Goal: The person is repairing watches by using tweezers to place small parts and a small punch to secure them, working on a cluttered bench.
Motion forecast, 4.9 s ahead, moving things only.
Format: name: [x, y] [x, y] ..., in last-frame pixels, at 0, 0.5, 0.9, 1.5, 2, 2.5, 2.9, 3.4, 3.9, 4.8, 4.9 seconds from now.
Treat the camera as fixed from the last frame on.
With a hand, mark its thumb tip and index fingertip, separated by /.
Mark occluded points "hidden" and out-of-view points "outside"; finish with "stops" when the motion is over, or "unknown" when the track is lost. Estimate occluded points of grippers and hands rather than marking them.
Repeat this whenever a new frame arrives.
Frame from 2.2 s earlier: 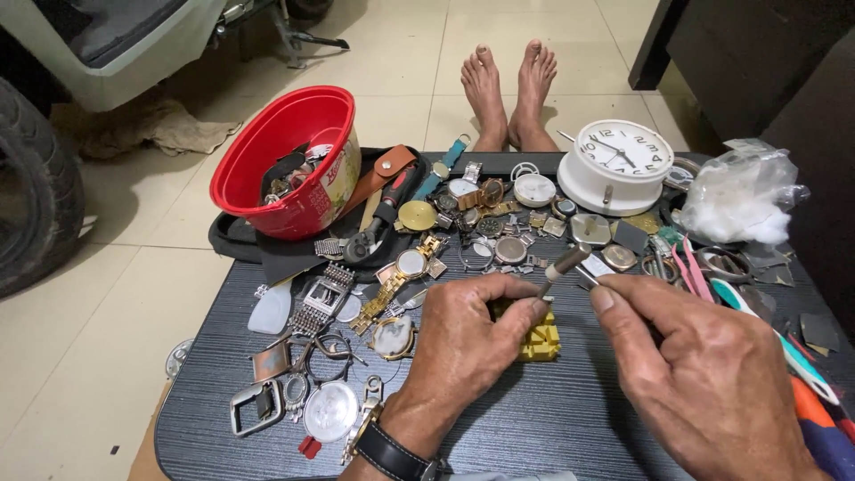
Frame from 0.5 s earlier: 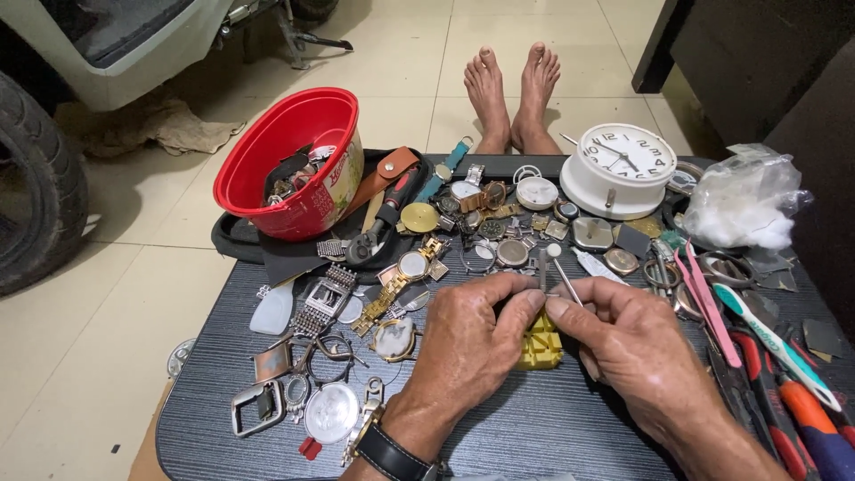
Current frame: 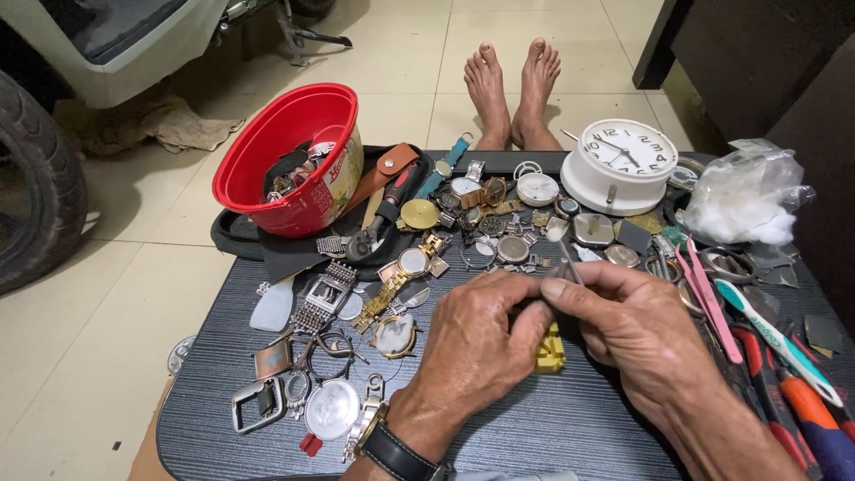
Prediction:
small watchmaker's hammer: [572, 267] [627, 275] [596, 286] [627, 297] [667, 294] [630, 310] [655, 301] [664, 296] [663, 292] [655, 295] [628, 298]
yellow watch band holder block: [548, 347] [548, 347] [548, 347] [548, 347] [548, 347] [548, 347] [548, 347] [524, 314] [555, 340] [479, 281] [465, 278]
small metal pin punch: [548, 274] [595, 266] [565, 286] [595, 287] [608, 294] [593, 336] [610, 324] [622, 324] [622, 323] [613, 327] [591, 327]
silver watch band link piece: hidden [555, 297] [548, 293] [536, 287] [554, 301] [499, 275] hidden hidden hidden hidden hidden
left hand: [543, 310]/[549, 303] [542, 309]/[546, 307] [538, 301]/[545, 294] [532, 299]/[539, 257] [539, 309]/[548, 300] [501, 288]/[511, 262] [602, 397]/[547, 271] [523, 285]/[504, 249] [603, 373]/[556, 261] [505, 290]/[448, 221] [486, 293]/[438, 222]
right hand: [555, 293]/[551, 287] [586, 281]/[579, 280] [560, 308]/[554, 301] [588, 307]/[581, 298] [632, 278]/[630, 263] [585, 318]/[584, 317] [621, 293]/[618, 289] [636, 290]/[628, 291] [639, 288]/[629, 291] [624, 298]/[621, 292] [604, 307]/[591, 307]

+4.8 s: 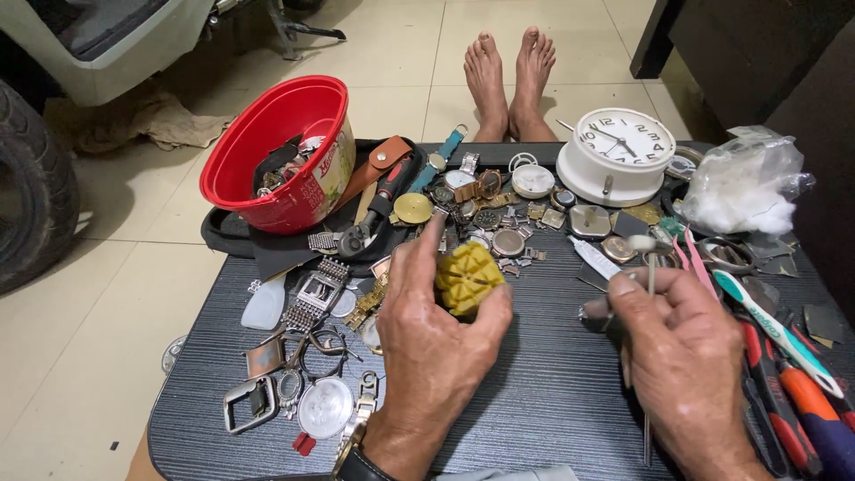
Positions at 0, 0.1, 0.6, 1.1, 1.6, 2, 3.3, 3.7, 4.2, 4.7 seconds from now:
small watchmaker's hammer: [651, 287] [623, 292] [526, 305] [656, 277] [646, 282] [620, 272] [607, 268] [609, 267] [604, 268] [599, 267]
yellow watch band holder block: [468, 278] [455, 275] [450, 276] [499, 294] [528, 316] [535, 323] stops
small metal pin punch: [608, 321] [586, 321] hidden hidden hidden [577, 289] [556, 278] [557, 277] [552, 280] [551, 279]
left hand: [497, 286]/[438, 216] [478, 289]/[427, 217] [471, 289]/[427, 221] [521, 311]/[482, 228] [553, 329]/[526, 246] [518, 295]/[521, 279] [514, 301]/[503, 240] stops
right hand: [619, 292]/[616, 285] [598, 301]/[586, 301] [530, 327]/[539, 344] [642, 312]/[627, 312] [619, 293]/[618, 288] [590, 278]/[590, 280] [573, 274]/[572, 268] [576, 273]/[576, 267] [570, 272]/[569, 272] [566, 273]/[574, 274]

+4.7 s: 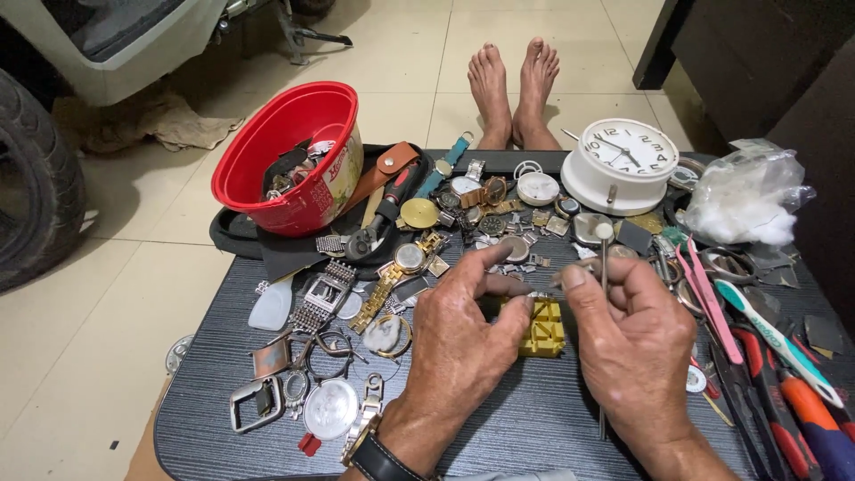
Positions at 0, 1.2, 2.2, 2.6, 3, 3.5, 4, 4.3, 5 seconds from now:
left hand: [516, 306]/[509, 247] [522, 307]/[526, 272] [518, 295]/[524, 298] [520, 303]/[531, 293] [520, 304]/[532, 297] [533, 296]/[533, 298] [525, 303]/[532, 295] stops

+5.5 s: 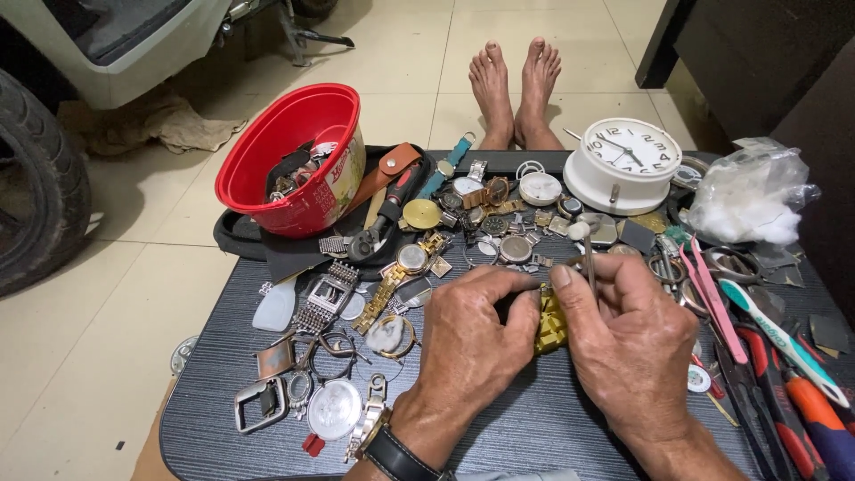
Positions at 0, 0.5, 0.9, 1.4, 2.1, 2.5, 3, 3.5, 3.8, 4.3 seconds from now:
small watchmaker's hammer: [589, 267] [581, 271] [587, 270] [601, 269] [602, 271] [602, 271] [606, 270] [599, 272] [596, 273] [590, 279]

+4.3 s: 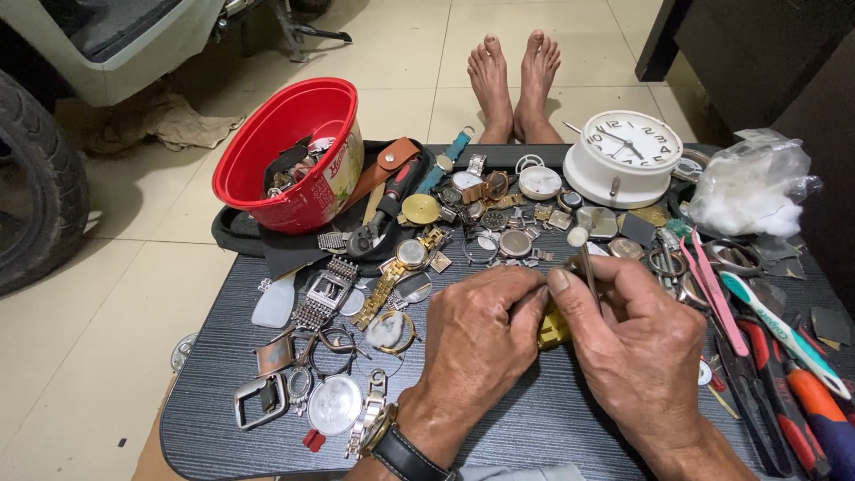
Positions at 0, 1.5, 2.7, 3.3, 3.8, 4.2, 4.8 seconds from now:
small watchmaker's hammer: [589, 274] [621, 234] [608, 233] [620, 221] [598, 240] [591, 248] [598, 260]
right hand: [561, 286]/[572, 268] [625, 271]/[625, 257] [635, 273]/[624, 250] [644, 255]/[645, 231] [621, 277]/[621, 251] [612, 282]/[618, 260] [586, 291]/[588, 292]

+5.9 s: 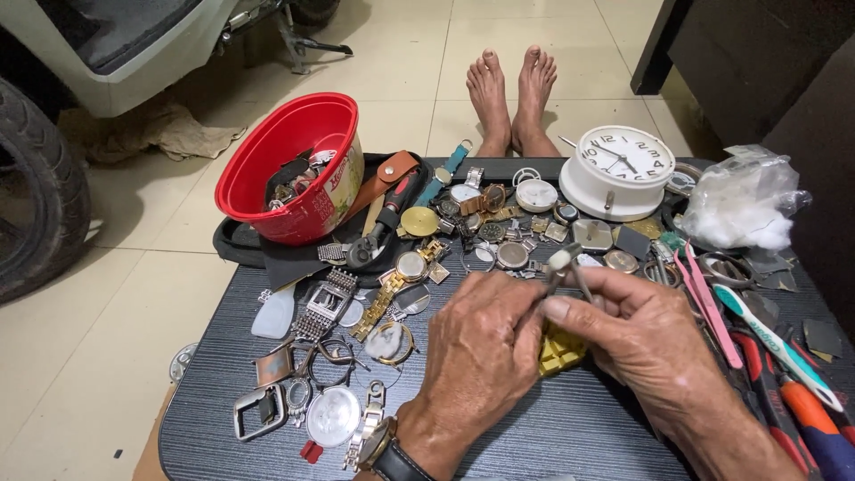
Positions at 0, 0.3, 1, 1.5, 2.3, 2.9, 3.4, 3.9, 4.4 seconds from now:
small watchmaker's hammer: [578, 278] [663, 276] [606, 286] [591, 289] [628, 279] [596, 285] [566, 306] [597, 300] [556, 291]
yellow watch band holder block: [560, 343] [560, 343] [560, 343] [560, 343] [540, 332] [484, 274] [475, 270] [492, 287] [467, 288]
small metal pin punch: [549, 287] [606, 257] [568, 284] [565, 290] [578, 317] [589, 338] [567, 363] [594, 362] [559, 347]
left hand: [540, 307]/[548, 302] [541, 308]/[545, 308] [536, 304]/[542, 298] [536, 299]/[540, 293] [592, 353]/[541, 280] [504, 279]/[454, 242] [490, 274]/[446, 241] [522, 295]/[476, 255] [495, 291]/[444, 250]
right hand: [558, 316]/[548, 286] [602, 274]/[605, 269] [567, 300]/[563, 302] [565, 307]/[559, 318] [599, 291]/[588, 302] [588, 299]/[547, 338] [561, 323]/[570, 365] [592, 319]/[558, 334] [556, 315]/[532, 328]

